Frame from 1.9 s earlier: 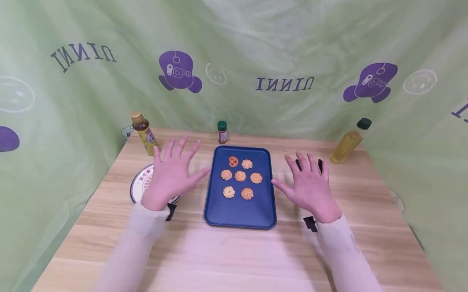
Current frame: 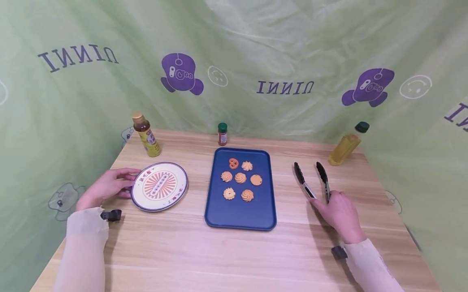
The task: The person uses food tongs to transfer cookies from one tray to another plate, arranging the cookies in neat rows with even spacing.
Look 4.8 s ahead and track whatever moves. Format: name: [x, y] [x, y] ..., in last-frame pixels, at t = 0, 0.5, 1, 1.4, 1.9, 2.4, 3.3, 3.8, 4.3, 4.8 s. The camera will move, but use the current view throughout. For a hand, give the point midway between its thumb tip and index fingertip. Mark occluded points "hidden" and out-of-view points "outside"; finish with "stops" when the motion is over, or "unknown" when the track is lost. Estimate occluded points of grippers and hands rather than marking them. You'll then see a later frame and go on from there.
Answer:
black-tipped metal tongs: [317, 190] [313, 184] [294, 174] [276, 170] [260, 169] [257, 170] [255, 169] [255, 170] [243, 168] [199, 172]
dark orange pretzel-shaped cookie: [233, 163] [233, 163] [233, 163] [233, 163] [233, 163] [233, 163] [233, 163] [233, 162] [219, 160] [176, 165]
right hand: [322, 203] [321, 191] [303, 181] [285, 177] [270, 174] [266, 174] [266, 176] [265, 175] [250, 174] [209, 177]

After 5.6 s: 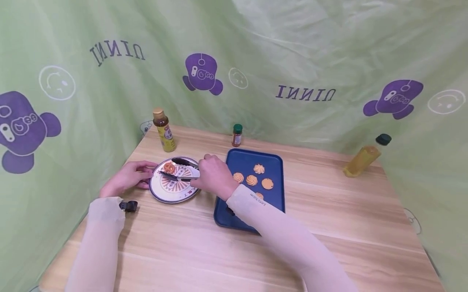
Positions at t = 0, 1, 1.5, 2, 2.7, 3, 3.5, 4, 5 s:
black-tipped metal tongs: [190, 173] [270, 175] [285, 181] [284, 181] [283, 181] [283, 181] [283, 181] [280, 178] [226, 173]
flower-shaped butter cookie: [259, 169] [259, 169] [259, 169] [259, 169] [261, 169] [261, 169] [260, 169] [257, 167] [203, 165]
right hand: [197, 180] [279, 182] [294, 190] [293, 188] [292, 190] [292, 190] [292, 189] [289, 185] [232, 180]

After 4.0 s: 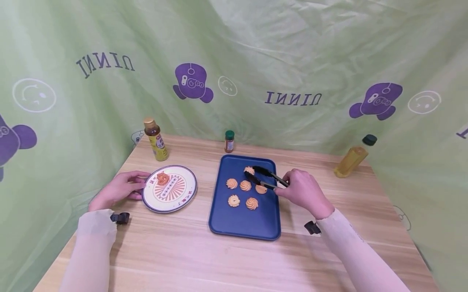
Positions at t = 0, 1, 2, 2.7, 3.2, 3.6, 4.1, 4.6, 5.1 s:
black-tipped metal tongs: [273, 182] [219, 179] [195, 181] [199, 182] [226, 178] [244, 183] [252, 188] stops
flower-shaped butter cookie: [249, 171] [196, 172] [175, 177] stops
right hand: [281, 188] [226, 185] [203, 190] [209, 191] [235, 186] [254, 191] [262, 195] stops

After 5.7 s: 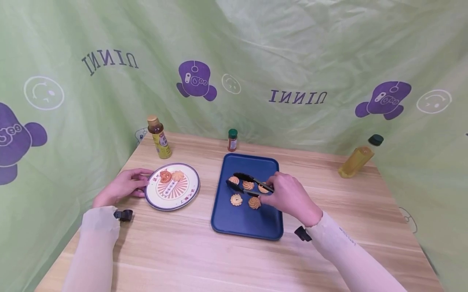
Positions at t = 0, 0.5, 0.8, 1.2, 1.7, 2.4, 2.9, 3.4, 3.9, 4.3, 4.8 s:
black-tipped metal tongs: [255, 187] [246, 183] [234, 183] [205, 186] [182, 193] [180, 192] [180, 191] [182, 191] [210, 194] [246, 198] [272, 199]
round swirl butter cookie: [233, 180] [224, 176] [213, 175] [183, 180] [161, 187] stops
right hand: [265, 194] [256, 190] [243, 189] [214, 193] [192, 200] [189, 198] [189, 198] [193, 198] [222, 202] [257, 206] [283, 207]

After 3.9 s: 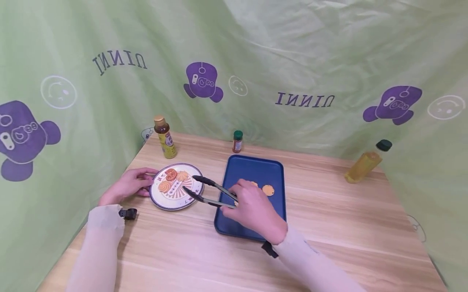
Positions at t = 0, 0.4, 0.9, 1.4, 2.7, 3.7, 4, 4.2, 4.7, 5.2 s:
black-tipped metal tongs: [214, 195] [250, 200] [276, 202] [275, 202] [274, 202] [260, 194] [245, 192] [232, 193] [202, 191] [198, 196]
round swirl butter cookie: [253, 185] [253, 185] [253, 185] [253, 185] [252, 187] [237, 180] [222, 179] [209, 180] [180, 180] [176, 186]
right hand: [226, 203] [261, 208] [288, 210] [286, 211] [286, 210] [271, 203] [256, 202] [242, 202] [212, 199] [207, 204]

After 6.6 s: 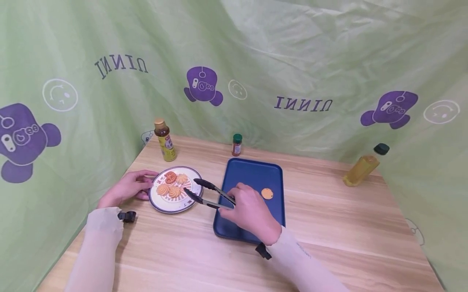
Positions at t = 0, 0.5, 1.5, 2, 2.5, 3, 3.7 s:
black-tipped metal tongs: [214, 197] [249, 200] [289, 208] [289, 209] [289, 208] [274, 203] [224, 197]
smooth round butter cookie: [267, 194] [267, 194] [267, 194] [267, 193] [267, 192] [252, 187] [201, 186]
right hand: [225, 206] [260, 209] [301, 219] [301, 221] [301, 219] [284, 212] [234, 205]

